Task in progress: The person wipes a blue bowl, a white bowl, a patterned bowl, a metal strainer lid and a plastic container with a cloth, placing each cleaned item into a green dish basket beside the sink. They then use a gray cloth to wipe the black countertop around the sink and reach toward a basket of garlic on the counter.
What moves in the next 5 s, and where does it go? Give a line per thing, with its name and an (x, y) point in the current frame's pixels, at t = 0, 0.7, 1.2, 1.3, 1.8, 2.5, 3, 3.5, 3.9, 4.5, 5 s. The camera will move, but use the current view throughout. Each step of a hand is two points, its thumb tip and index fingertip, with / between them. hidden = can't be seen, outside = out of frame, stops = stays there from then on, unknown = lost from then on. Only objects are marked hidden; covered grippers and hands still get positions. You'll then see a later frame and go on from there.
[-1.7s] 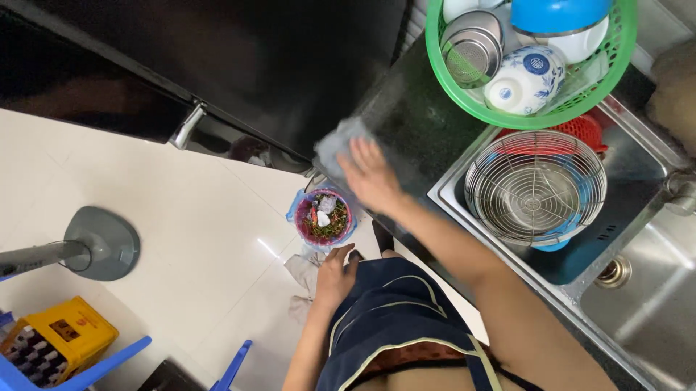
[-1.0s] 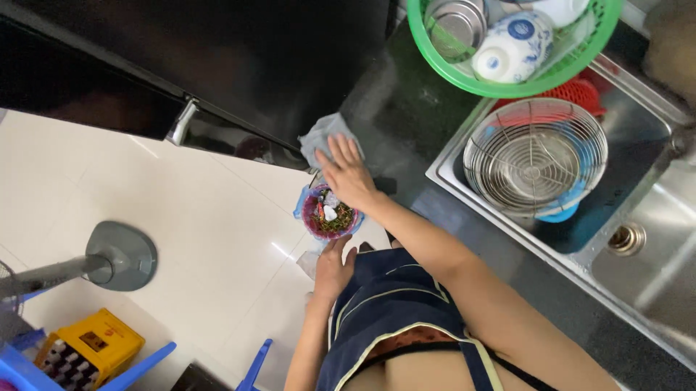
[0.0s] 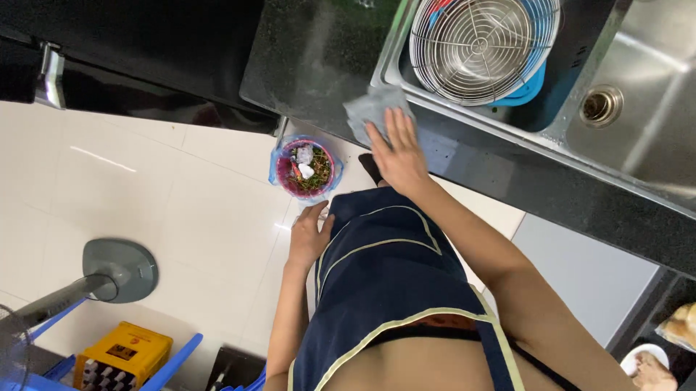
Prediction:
gray cleaning cloth: (376, 115) (381, 78) (442, 125) (455, 125) (340, 87) (301, 63) (437, 150) (328, 101) (504, 175) (475, 169) (633, 258)
left hand: (330, 216)/(325, 201) (332, 218)/(327, 203) (339, 214)/(336, 197) (338, 213)/(335, 197) (330, 209)/(325, 194) (303, 208)/(297, 194) (311, 205)/(308, 189) (329, 202)/(330, 185) (382, 213)/(385, 199) (456, 230)/(460, 221) (481, 242)/(485, 235)
right hand: (372, 149)/(368, 124) (377, 98)/(383, 75) (436, 140)/(444, 120) (447, 141)/(454, 121) (343, 117)/(330, 93) (323, 97)/(295, 71) (440, 186)/(420, 163) (335, 127)/(317, 101) (486, 192)/(499, 173) (464, 189)/(474, 168) (606, 259)/(615, 258)

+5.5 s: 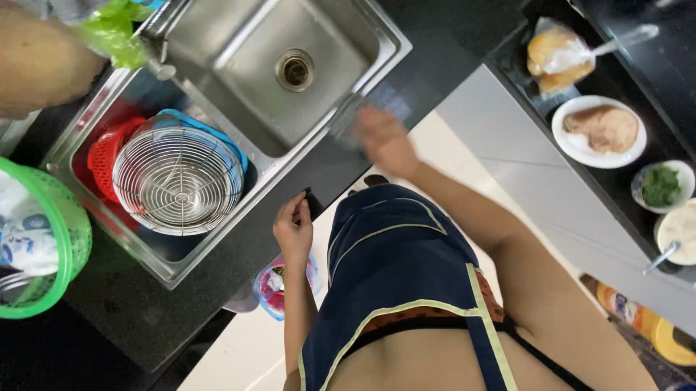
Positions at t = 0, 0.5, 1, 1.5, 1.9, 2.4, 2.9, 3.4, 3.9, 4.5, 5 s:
gray cleaning cloth: (353, 119) (346, 127) (430, 13) outside outside outside outside outside outside outside hidden
left hand: (306, 201)/(305, 193) (300, 201)/(301, 193) (304, 191)/(305, 183) (342, 130)/(334, 126) (347, 129)/(333, 127) (348, 124)/(334, 121) (352, 127)/(339, 124) (349, 127)/(333, 121) (350, 130)/(332, 122) (356, 130)/(333, 128) (355, 122)/(335, 119)
right hand: (368, 141)/(356, 125) (355, 155)/(347, 131) (413, 47)/(413, 17) outside outside outside outside (391, 38)/(380, 18) (395, 35)/(382, 15) outside (237, 52)/(222, 48)

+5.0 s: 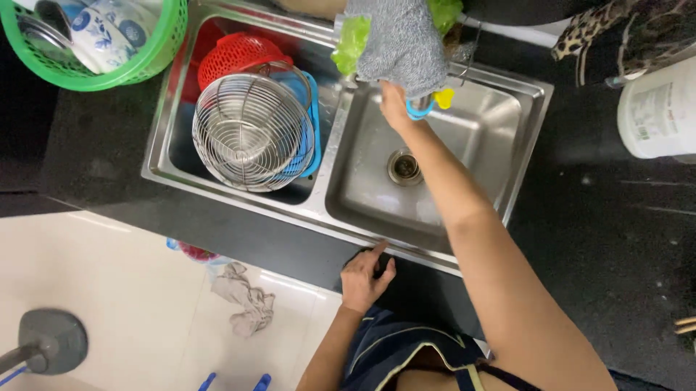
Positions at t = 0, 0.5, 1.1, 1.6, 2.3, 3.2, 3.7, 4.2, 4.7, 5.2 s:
gray cleaning cloth: hidden hidden (549, 91) (542, 84) (531, 73) (577, 133) (577, 133) (577, 133) (616, 82) (469, 153)
small bottle with white cap: hidden hidden hidden hidden hidden hidden (602, 131) (622, 180) stops
left hand: (393, 262)/(386, 244) (385, 260)/(381, 248) (381, 260)/(378, 251) (380, 261)/(377, 252) (382, 263)/(381, 255) (390, 267)/(391, 260) (390, 267)/(390, 260) (387, 266)/(389, 258) stops
right hand: (390, 101)/(387, 85) (398, 81)/(404, 49) (529, 98)/(546, 84) (424, 83)/(435, 57) (508, 101)/(522, 70) (580, 92)/(626, 73) (586, 149)/(623, 123) (570, 160)/(597, 140) (582, 94)/(604, 71) (472, 163)/(464, 140)

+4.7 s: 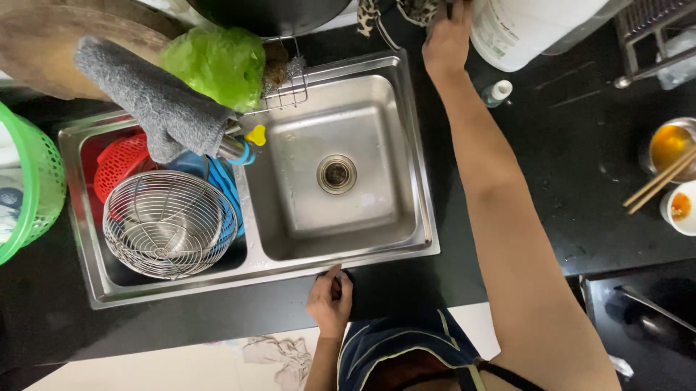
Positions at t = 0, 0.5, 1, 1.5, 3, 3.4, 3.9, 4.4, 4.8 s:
gray cleaning cloth: (444, 13) (356, 140) (443, 22) (371, 53) (367, 36) (443, 58) (364, 187) (449, 121) (444, 144)
right hand: (434, 35)/(437, 6) (372, 143)/(354, 128) (428, 45)/(445, 17) (386, 71)/(376, 39) (391, 59)/(372, 33) (438, 93)/(441, 60) (380, 190)/(371, 173) (435, 141)/(441, 119) (432, 160)/(438, 138)

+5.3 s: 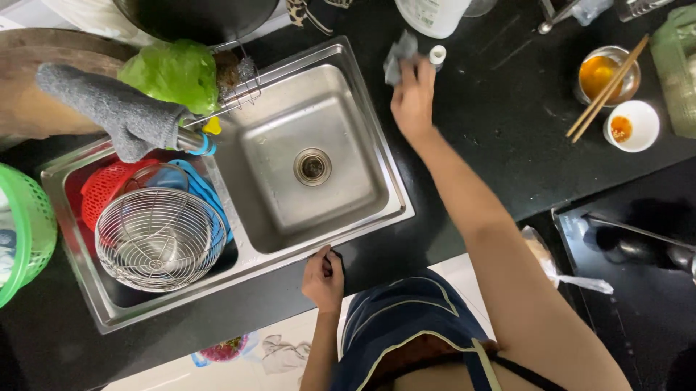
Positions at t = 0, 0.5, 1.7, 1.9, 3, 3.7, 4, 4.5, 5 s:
gray cleaning cloth: (401, 58) (341, 159) (407, 80) (386, 94) (470, 137) (490, 70) (519, 50) (336, 153) (428, 174)
right hand: (404, 86)/(400, 60) (349, 154)/(339, 144) (399, 101)/(400, 78) (383, 114)/(384, 99) (466, 161)/(471, 137) (481, 87)/(490, 76) (504, 75)/(506, 53) (354, 168)/(337, 149) (427, 201)/(420, 175)

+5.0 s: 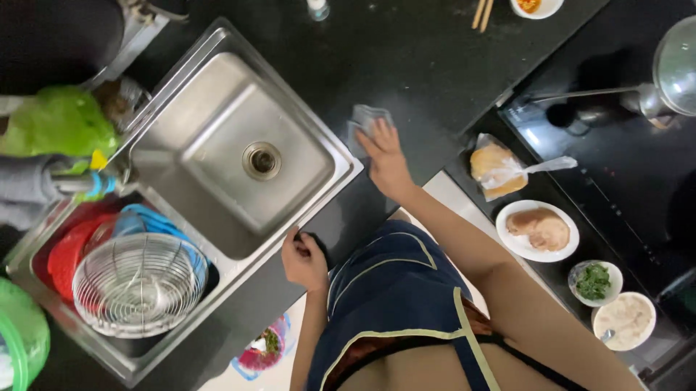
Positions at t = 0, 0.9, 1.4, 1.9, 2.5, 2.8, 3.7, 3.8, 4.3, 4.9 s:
gray cleaning cloth: (369, 126) (417, 73) (293, 83) (358, 132) (429, 93) (331, 140) (274, 152) (267, 146) (325, 63) outside
left hand: (302, 235)/(293, 230) (290, 252)/(269, 239) (296, 251)/(279, 235) (289, 258)/(272, 246) (305, 246)/(291, 230) (301, 253)/(286, 239) (287, 278)/(278, 269) (289, 277)/(281, 268) (303, 252)/(296, 240) (306, 241)/(301, 230)
right hand: (379, 154)/(360, 130) (420, 107)/(405, 78) (314, 106)/(291, 86) (369, 162)/(350, 145) (425, 126)/(420, 96) (348, 150)/(329, 133) (280, 149)/(270, 142) (283, 143)/(267, 133) (329, 68)/(316, 55) (290, 33)/(283, 12)

